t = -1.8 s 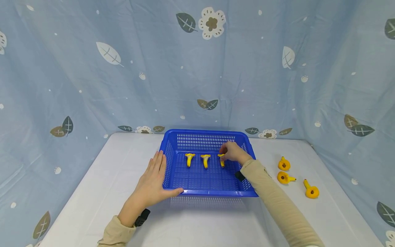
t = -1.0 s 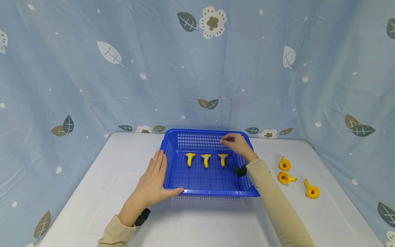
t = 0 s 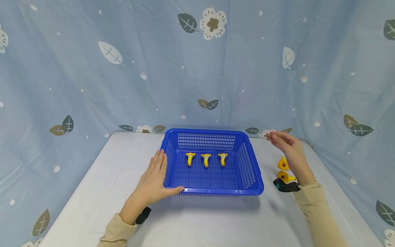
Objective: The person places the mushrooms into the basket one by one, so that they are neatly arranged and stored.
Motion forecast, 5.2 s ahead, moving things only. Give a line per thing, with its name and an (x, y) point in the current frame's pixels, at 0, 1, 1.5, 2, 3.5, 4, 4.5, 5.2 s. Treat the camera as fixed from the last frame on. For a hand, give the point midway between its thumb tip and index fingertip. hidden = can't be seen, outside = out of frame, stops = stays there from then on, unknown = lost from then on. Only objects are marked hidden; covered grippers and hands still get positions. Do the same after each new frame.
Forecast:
yellow toy mushroom: (310, 188) (310, 188) (310, 188) (313, 187) (305, 183) (307, 177) (305, 166) (291, 144)
right hand: (272, 135) (325, 182) (320, 188) (317, 185) (313, 183) (312, 176) (310, 164) (294, 142)

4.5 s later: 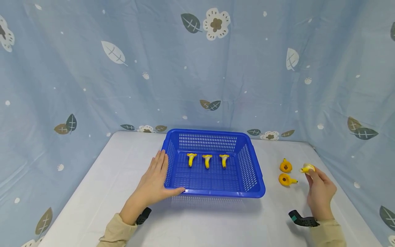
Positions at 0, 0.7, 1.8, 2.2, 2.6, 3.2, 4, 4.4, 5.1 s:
yellow toy mushroom: (308, 169) (294, 147) (233, 124) (213, 131) (200, 142) (191, 159) (188, 174) stops
right hand: (312, 167) (296, 144) (234, 122) (214, 129) (200, 139) (190, 157) (188, 172) stops

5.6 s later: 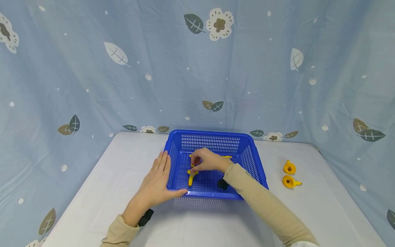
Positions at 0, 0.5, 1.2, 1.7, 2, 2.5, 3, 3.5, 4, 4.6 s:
right hand: (190, 170) (194, 160) (224, 136) (267, 137) (287, 149) (298, 174) (292, 182) (289, 183) (287, 186) (284, 186)

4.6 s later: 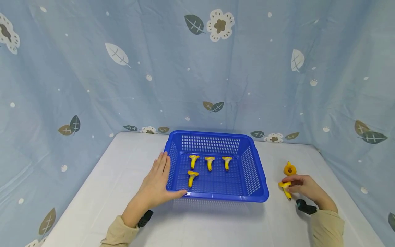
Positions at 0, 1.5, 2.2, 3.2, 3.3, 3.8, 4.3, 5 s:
yellow toy mushroom: (286, 189) (283, 175) (280, 161) (249, 142) (245, 141) (221, 144) (210, 158) (210, 175)
right hand: (285, 187) (283, 173) (280, 159) (247, 139) (242, 138) (218, 142) (209, 157) (210, 174)

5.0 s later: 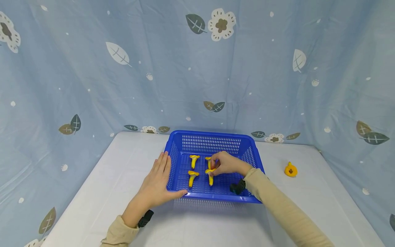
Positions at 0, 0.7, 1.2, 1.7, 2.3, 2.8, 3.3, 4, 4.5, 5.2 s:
right hand: (211, 174) (209, 178) (208, 178) (209, 177) (210, 169) (214, 159) (222, 148) (273, 142) (301, 155) (293, 166)

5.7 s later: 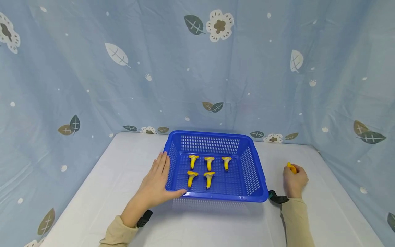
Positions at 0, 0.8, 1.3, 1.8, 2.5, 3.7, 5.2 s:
yellow toy mushroom: (292, 168) (290, 170) (292, 171) (288, 171) (290, 177) (291, 159) (239, 148)
right hand: (292, 167) (289, 170) (294, 171) (295, 172) (294, 175) (294, 156) (240, 145)

